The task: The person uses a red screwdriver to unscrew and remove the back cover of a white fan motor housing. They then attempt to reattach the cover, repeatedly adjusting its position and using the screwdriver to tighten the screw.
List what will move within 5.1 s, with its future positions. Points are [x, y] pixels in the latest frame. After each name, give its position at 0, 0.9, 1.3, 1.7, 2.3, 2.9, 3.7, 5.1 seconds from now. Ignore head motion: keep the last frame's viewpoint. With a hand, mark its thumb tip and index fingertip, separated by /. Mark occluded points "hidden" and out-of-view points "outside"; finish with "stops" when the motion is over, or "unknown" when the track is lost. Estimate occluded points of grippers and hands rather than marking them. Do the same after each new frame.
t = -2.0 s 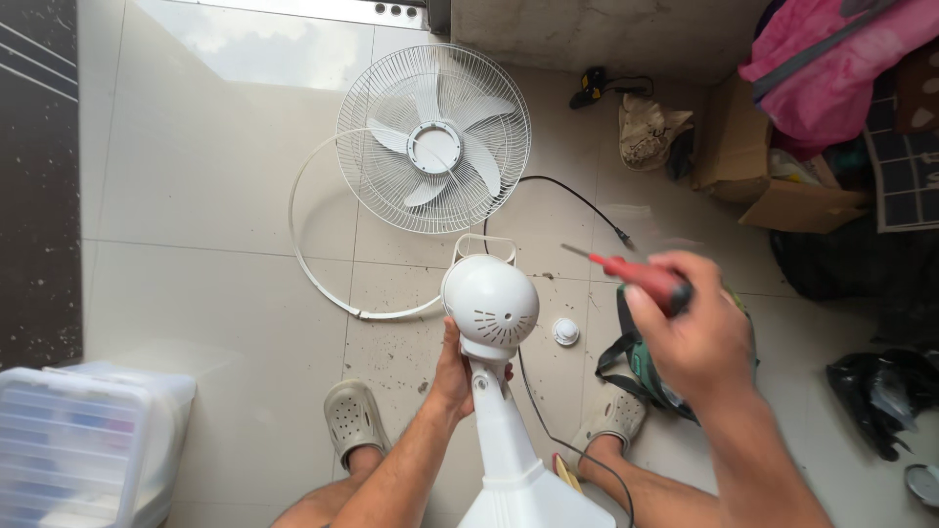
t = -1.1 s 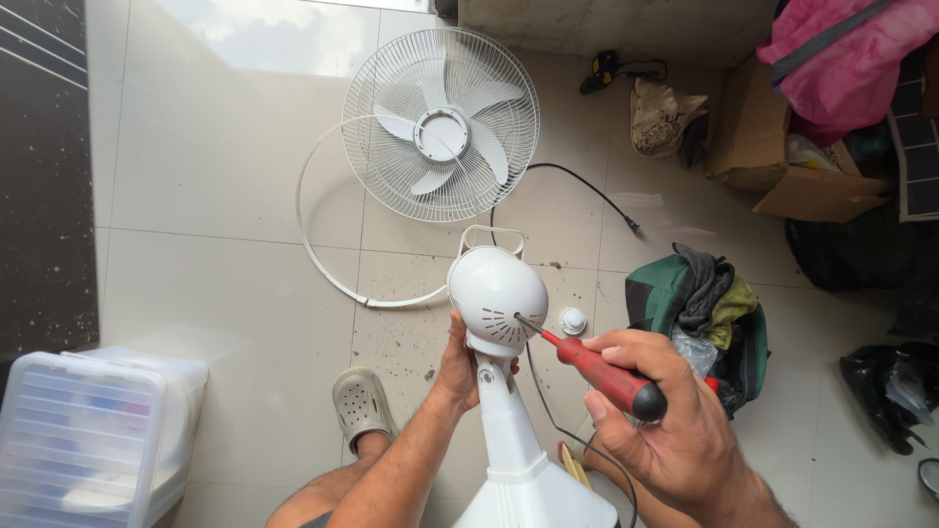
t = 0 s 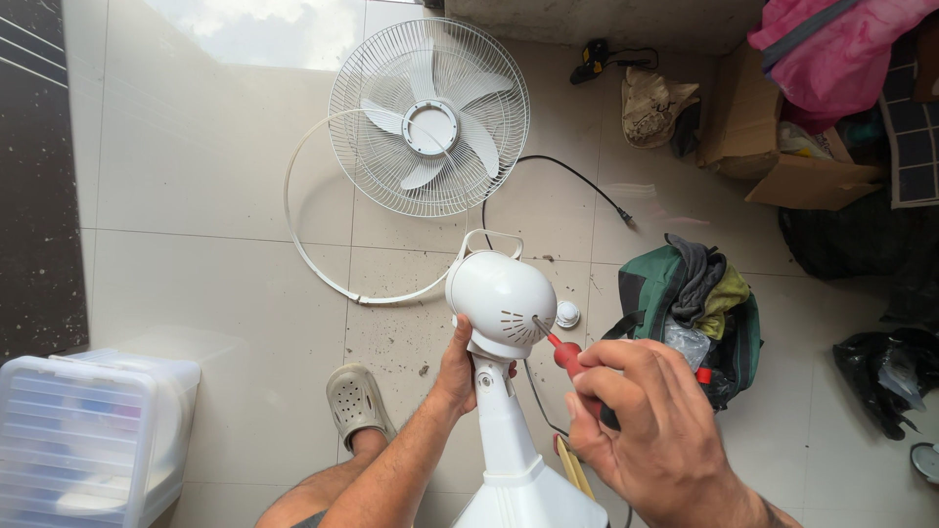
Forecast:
red-handled screwdriver: [571, 361] [598, 346] [595, 346] [585, 344] [598, 342] [588, 338] [597, 337] [578, 345]
left hand: [458, 318]/[508, 328] [456, 318]/[505, 332] [451, 318]/[504, 332] [452, 318]/[507, 332] [461, 322]/[512, 339] [458, 316]/[500, 322] [447, 309]/[484, 310] [449, 315]/[503, 328]
right hand: [569, 400]/[590, 372] [597, 365]/[628, 335] [613, 374]/[630, 354] [593, 375]/[607, 351] [599, 367]/[620, 317] [602, 391]/[607, 347] [607, 368]/[628, 329] [587, 386]/[602, 364]

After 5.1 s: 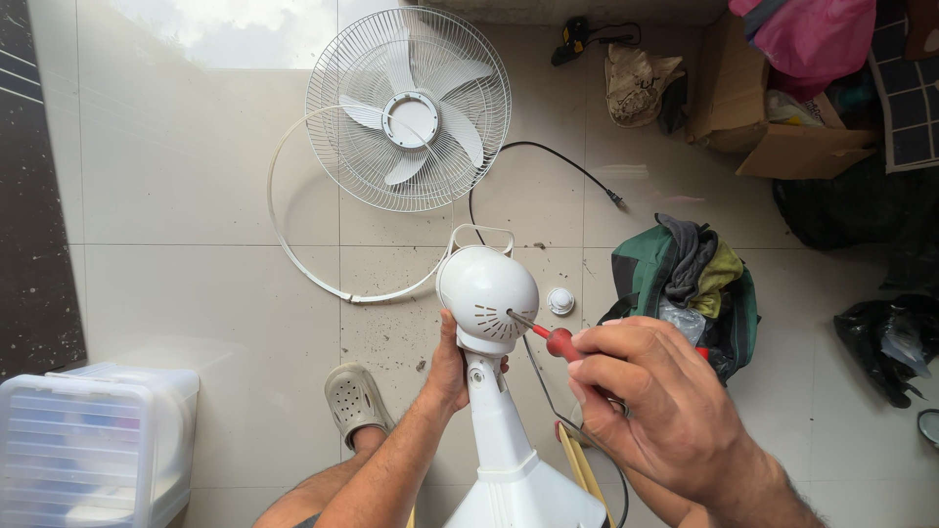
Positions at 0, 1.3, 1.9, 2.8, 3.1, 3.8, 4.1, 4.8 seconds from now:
red-handled screwdriver: [562, 345] [584, 340] [568, 350] [583, 355] [581, 350] [576, 348] [568, 345] [576, 318]
right hand: [573, 386]/[585, 365] [592, 371]/[616, 350] [565, 391]/[578, 367] [606, 400]/[613, 371] [602, 400]/[609, 370] [595, 398]/[598, 364] [582, 392]/[584, 352] [593, 345]/[600, 304]

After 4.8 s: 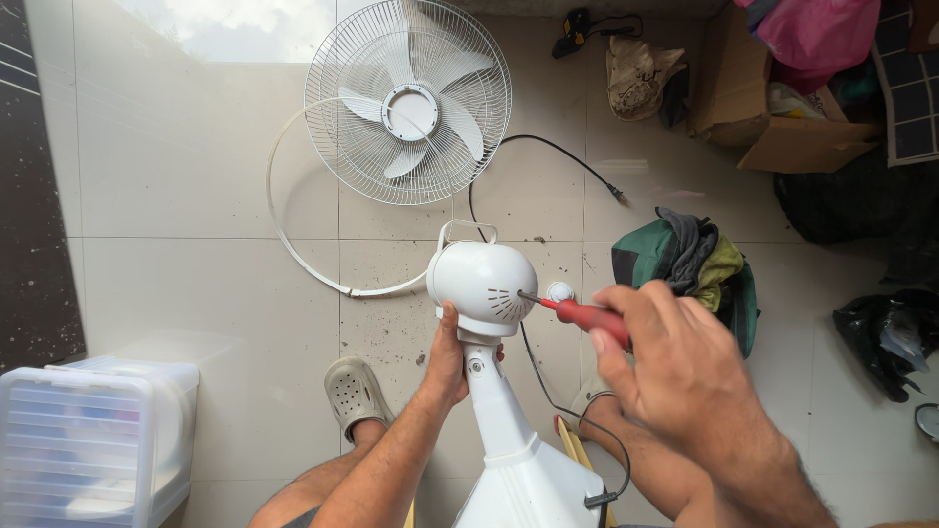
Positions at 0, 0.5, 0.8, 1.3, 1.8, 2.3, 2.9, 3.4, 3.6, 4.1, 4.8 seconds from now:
red-handled screwdriver: [580, 314] [580, 309] [579, 307] [583, 302] [568, 309] [566, 295] [577, 290] [585, 286] [578, 283] [585, 281] [586, 276]
white fan body with motor housing: [483, 289] [478, 288] [477, 289] [475, 285] [468, 280] [459, 271] [465, 267] [458, 264] [459, 263] [454, 262] [451, 258]
left hand: [443, 305]/[486, 311] [443, 305]/[476, 307] [441, 304]/[477, 306] [441, 304]/[470, 301] [432, 300]/[468, 299] [426, 289]/[465, 294] [432, 287]/[463, 288] [428, 283]/[464, 290] [428, 283]/[462, 287] [423, 281]/[456, 281] [425, 281]/[447, 276]
right hand: [597, 340]/[604, 300] [596, 329]/[605, 284] [596, 320]/[608, 283] [614, 330]/[613, 263] [588, 338]/[593, 291] [575, 308]/[590, 272] [602, 292]/[606, 257] [611, 307]/[621, 246] [609, 284]/[612, 266] [612, 301]/[626, 251] [626, 280]/[622, 253]

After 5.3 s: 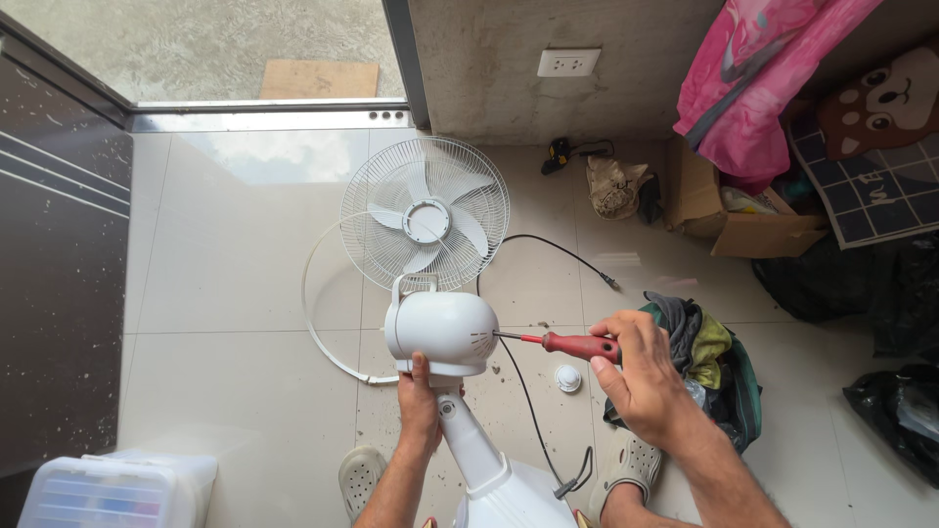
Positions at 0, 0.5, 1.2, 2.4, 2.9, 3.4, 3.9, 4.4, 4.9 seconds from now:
red-handled screwdriver: [565, 343] [568, 347] [623, 289] [576, 337] [568, 367] [576, 345] [561, 341] [529, 330] [499, 341]
white fan body with motor housing: [443, 333] [447, 332] [456, 323] [486, 360] [481, 376] [495, 362] [496, 353] [468, 342] [444, 354]
left hand: [418, 357]/[430, 352] [417, 353]/[433, 352] [430, 355]/[431, 337] [411, 359]/[461, 339] [414, 353]/[444, 332] [433, 341]/[453, 326] [453, 368]/[426, 325] [445, 356]/[400, 334] [426, 369]/[414, 338]
right hand: [594, 358]/[598, 327] [601, 351]/[603, 335] [644, 326]/[630, 298] [535, 395]/[553, 354] [528, 423]/[548, 376] [542, 407]/[561, 361] [534, 390]/[552, 353] [499, 371]/[521, 346] [465, 384]/[482, 327]

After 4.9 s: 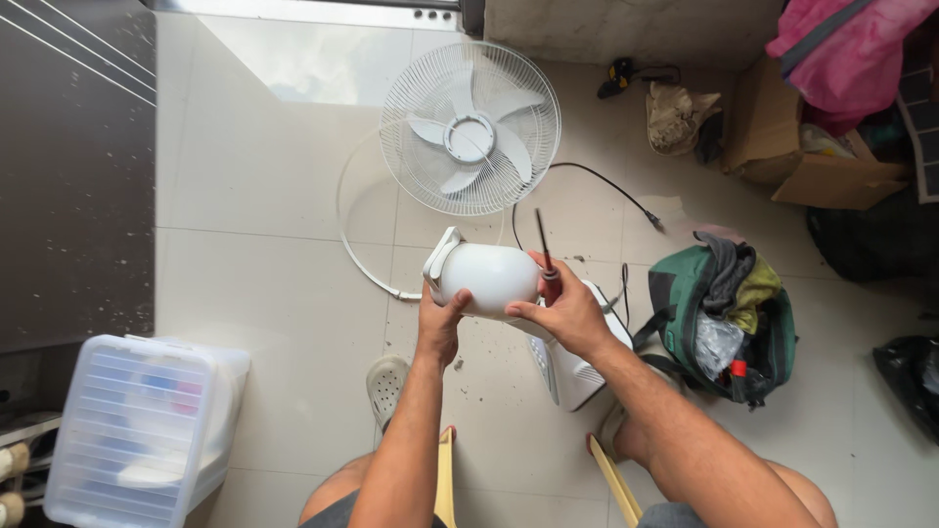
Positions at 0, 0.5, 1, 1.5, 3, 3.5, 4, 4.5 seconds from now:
red-handled screwdriver: [549, 274] [523, 288] [520, 306] [532, 304] [547, 292] [540, 291] stops
white fan body with motor housing: [486, 282] [489, 292] [496, 302] [504, 298] [529, 297] stops
left hand: [467, 295]/[449, 262] [463, 294]/[460, 286] [473, 301]/[474, 298] [510, 310]/[482, 305] [527, 289]/[504, 286] stops
right hand: [509, 314]/[530, 258] [483, 312]/[526, 276] [497, 324]/[522, 300] [508, 324]/[533, 293] [553, 310]/[552, 293] [544, 312]/[539, 300] [541, 313]/[539, 282] [539, 317]/[536, 287]

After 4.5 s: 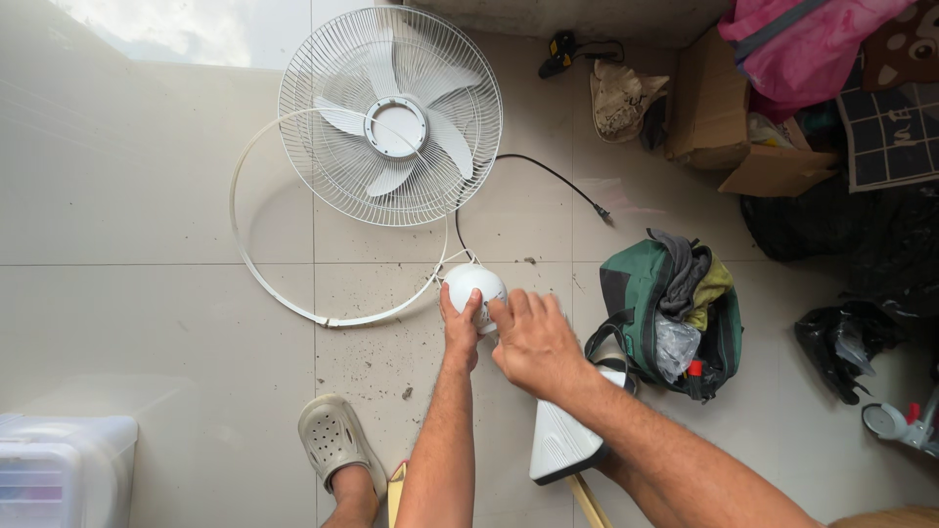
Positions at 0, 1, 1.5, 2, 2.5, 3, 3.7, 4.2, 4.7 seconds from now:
red-handled screwdriver: [498, 312] [504, 313] [493, 311] [493, 315] [492, 317] [496, 325] [502, 337] [573, 336] [534, 316]
right hand: [504, 343]/[500, 309] [511, 327]/[517, 303] [496, 331]/[502, 308] [510, 350]/[502, 317] [509, 346]/[492, 324] [480, 365]/[484, 321] [508, 352]/[509, 337] [583, 287]/[578, 302] [525, 275]/[539, 275]

